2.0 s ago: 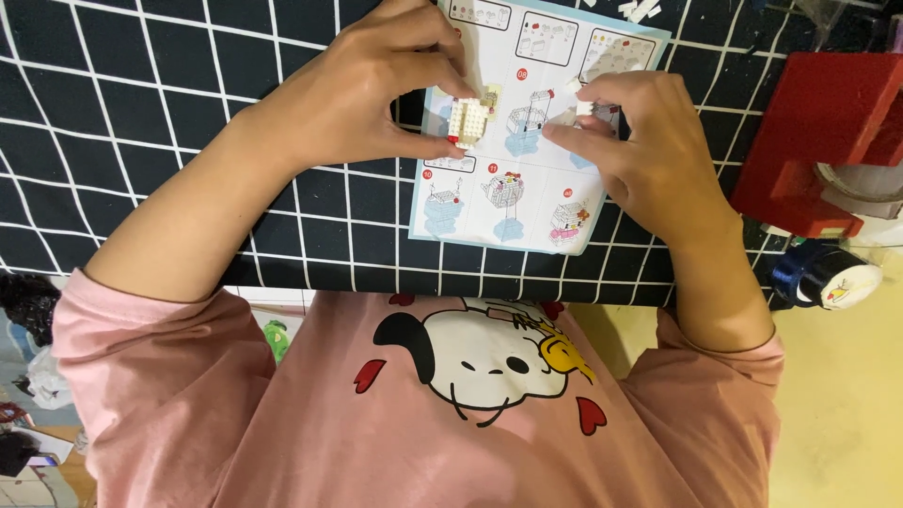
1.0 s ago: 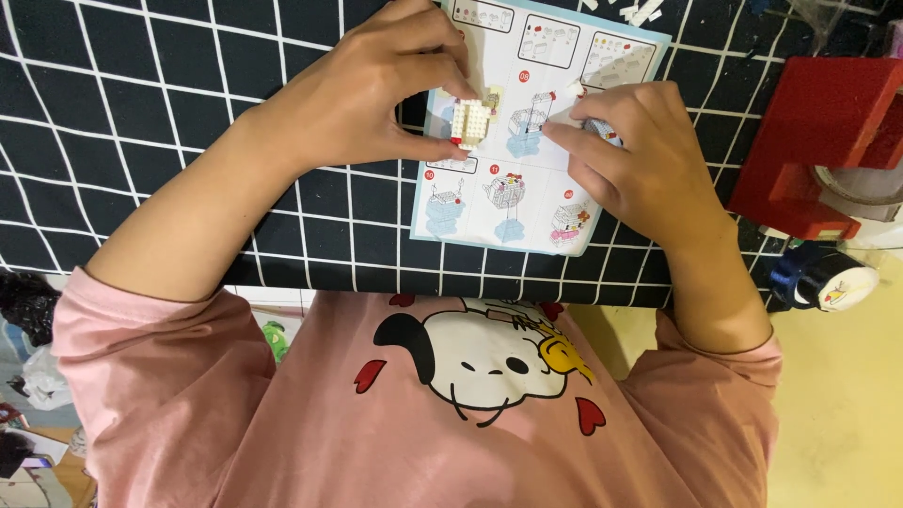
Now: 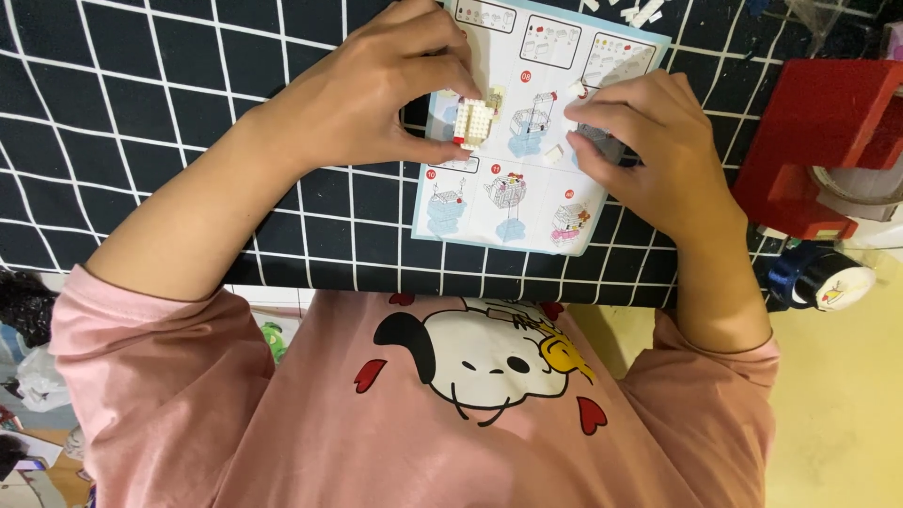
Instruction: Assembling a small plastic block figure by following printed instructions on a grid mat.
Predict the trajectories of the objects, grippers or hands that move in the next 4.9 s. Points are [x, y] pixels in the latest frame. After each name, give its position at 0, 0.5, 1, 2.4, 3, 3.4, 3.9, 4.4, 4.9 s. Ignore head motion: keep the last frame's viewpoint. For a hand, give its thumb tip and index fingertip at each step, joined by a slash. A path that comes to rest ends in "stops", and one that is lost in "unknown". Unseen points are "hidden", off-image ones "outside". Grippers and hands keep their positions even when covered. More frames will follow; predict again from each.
white block figure with red brick: [474, 123] [475, 122] [482, 135] [496, 161] stops
small white brick: [571, 124] [578, 131] hidden [597, 116] [593, 129] [574, 145] [519, 162] [506, 168] hidden
left hand: [472, 155]/[475, 100] [472, 163]/[480, 92] [474, 151]/[464, 111] [480, 174]/[475, 135] [479, 174]/[476, 138] [479, 173]/[479, 137] [501, 201]/[493, 118] [505, 177]/[496, 138] [500, 176]/[496, 145]
right hand: [571, 131]/[573, 115] [581, 130]/[580, 123] [593, 126]/[575, 124] [603, 112]/[604, 107] [592, 134]/[608, 122] [572, 146]/[588, 137] [527, 172]/[521, 161] [523, 167]/[512, 166] [525, 163]/[510, 169]

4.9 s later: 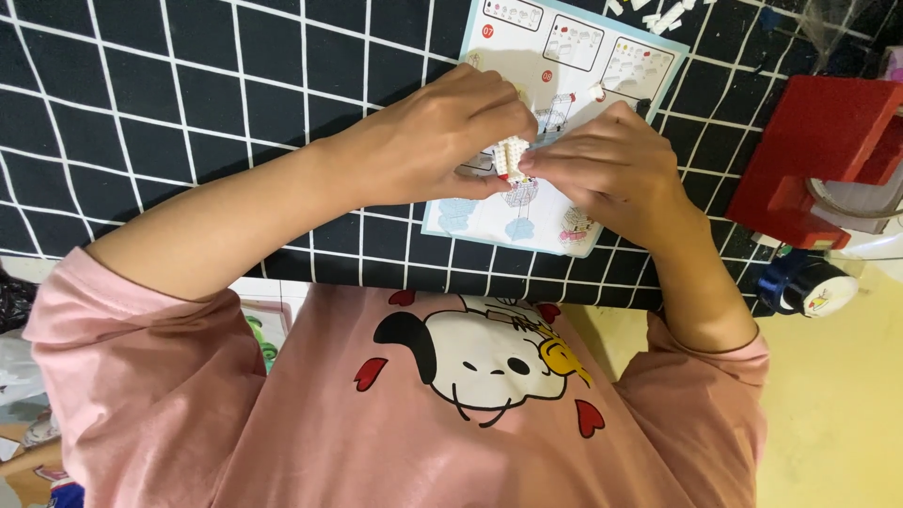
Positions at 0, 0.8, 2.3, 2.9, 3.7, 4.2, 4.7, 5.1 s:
white block figure with red brick: [511, 158] [518, 154] [521, 151] [522, 148] [515, 141] stops
left hand: [515, 176]/[515, 144] [503, 180]/[508, 169] [513, 162]/[504, 164] [509, 146]/[518, 157] [498, 156]/[498, 145] [497, 164]/[502, 146] [505, 149]/[497, 148] [506, 160]/[500, 145]
right hand: [539, 163]/[526, 169] [556, 174]/[535, 158] [580, 159]/[589, 136] [573, 175]/[575, 155] [572, 166]/[572, 162] [571, 161]/[575, 157] [609, 98]/[607, 82] [597, 100]/[596, 85]

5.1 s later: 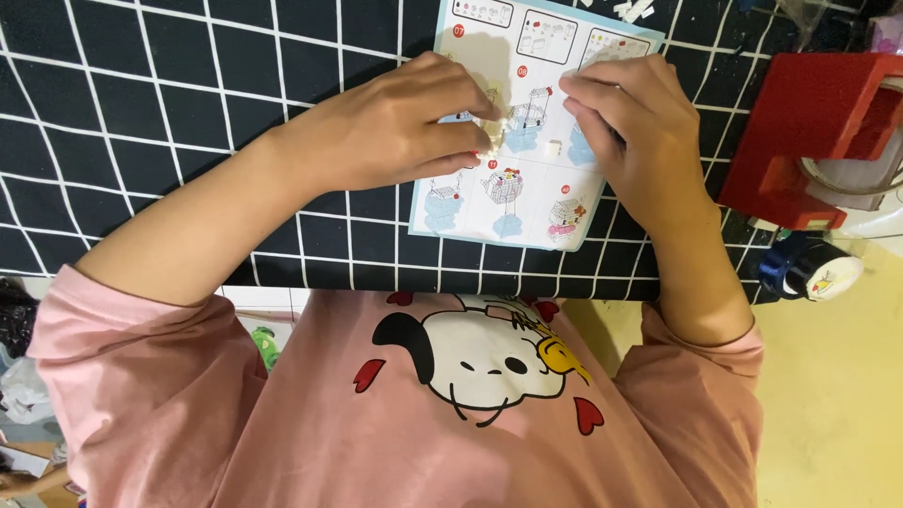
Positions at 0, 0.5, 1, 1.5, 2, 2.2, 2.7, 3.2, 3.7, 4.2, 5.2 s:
small white corner piece: [567, 93] [503, 157] [501, 151] [503, 147] [503, 156] [503, 151] [506, 150] [506, 150] [505, 155] hidden hidden
left hand: [482, 160]/[475, 145] [483, 161]/[475, 146] [481, 161]/[475, 150] [485, 155]/[467, 148] [483, 159]/[462, 151] [483, 158]/[466, 151] [484, 149]/[500, 146] [490, 159]/[489, 146] [487, 148]/[493, 148] [488, 158]/[479, 163] [480, 176]/[443, 131]
right hand: [571, 96]/[567, 81] [512, 169]/[507, 158] [509, 161]/[509, 147] [504, 155]/[510, 141] [506, 162]/[508, 154] [505, 155]/[511, 146] [505, 157]/[525, 147] [504, 155]/[518, 143] [505, 156]/[513, 163] [509, 158]/[509, 162] [565, 117]/[582, 131]

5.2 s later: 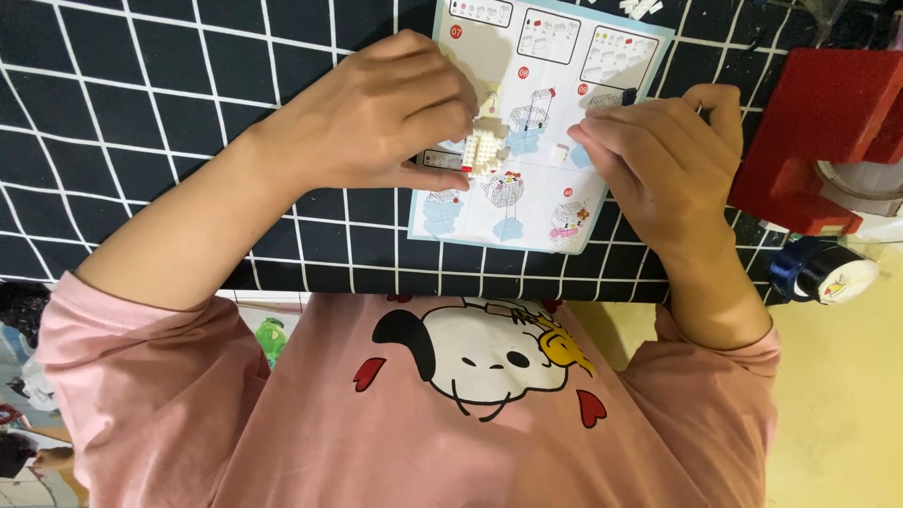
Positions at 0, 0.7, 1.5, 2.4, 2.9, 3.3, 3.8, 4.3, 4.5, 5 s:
left hand: [483, 179]/[444, 134] [483, 164]/[448, 137] [485, 162]/[450, 137] [479, 170]/[469, 142] [479, 172]/[469, 144] [479, 171]/[472, 145] [477, 171]/[470, 145] [478, 171]/[472, 146] [484, 174]/[479, 150] [497, 175]/[493, 161]
right hand: [572, 117]/[590, 131] [564, 124]/[580, 137] [533, 156]/[547, 148] [519, 173]/[519, 133] [521, 174]/[521, 133] [524, 170]/[521, 123] [519, 174]/[531, 132] [518, 172]/[529, 145] [508, 181]/[514, 164] [505, 173]/[503, 162]

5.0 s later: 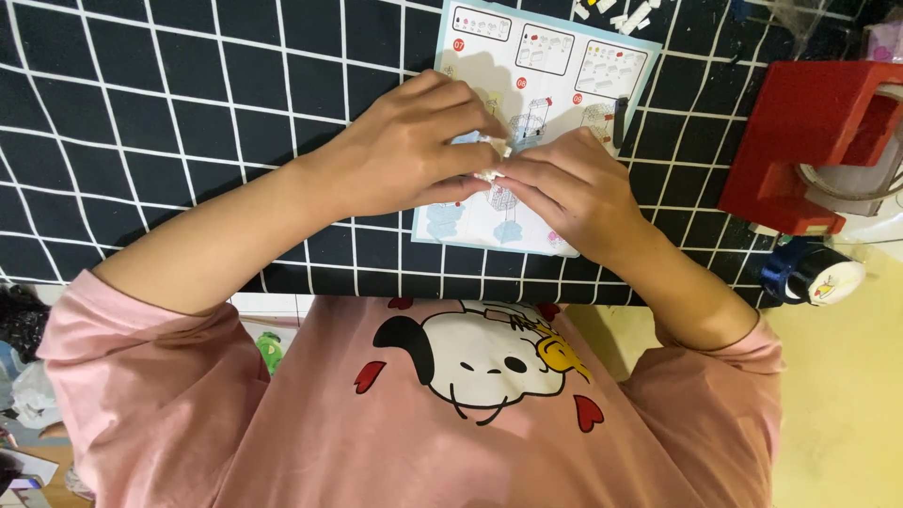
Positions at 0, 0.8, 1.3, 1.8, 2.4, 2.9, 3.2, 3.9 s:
right hand: [502, 177]/[500, 166] [522, 172]/[521, 175] [508, 176]/[515, 172] [507, 174]/[509, 180] [507, 164]/[516, 166] [505, 168]/[522, 161] [502, 165]/[524, 162] [507, 171]/[499, 158]

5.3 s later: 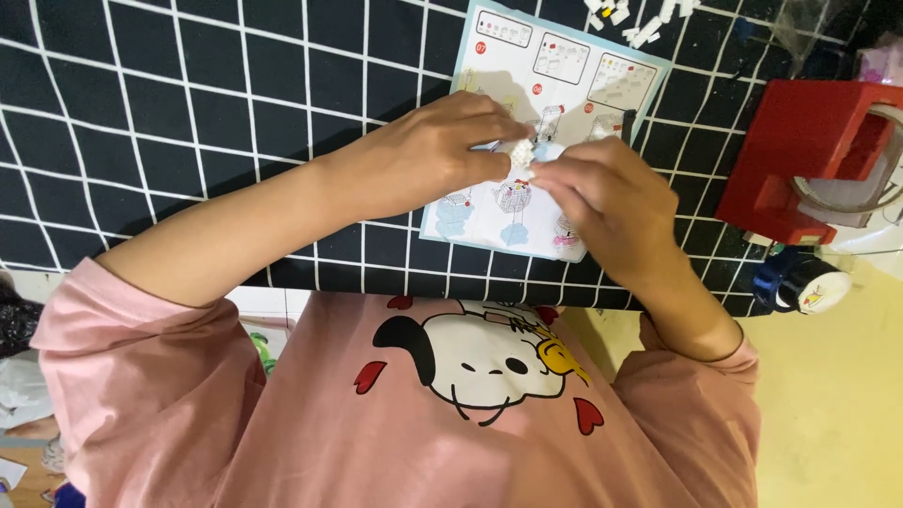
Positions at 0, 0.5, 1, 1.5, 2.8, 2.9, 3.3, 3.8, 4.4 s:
white block figure with red brick: [519, 154] [522, 155] [529, 140] [529, 140] [517, 153] [522, 151] [534, 161] [533, 178] [535, 180]
left hand: [496, 160]/[505, 165] [504, 159]/[499, 157] [526, 189]/[533, 158] [528, 188]/[540, 186] [518, 185]/[549, 133] [526, 185]/[554, 127] [536, 193]/[558, 126] [538, 215]/[557, 148] [540, 217]/[557, 145]
right hand: [537, 175]/[541, 169] [554, 170]/[547, 163] [539, 181]/[543, 169] [550, 172]/[549, 169] [536, 175]/[542, 172] [533, 179]/[540, 175] [545, 174]/[558, 184] [549, 191]/[552, 198] [568, 189]/[568, 190]

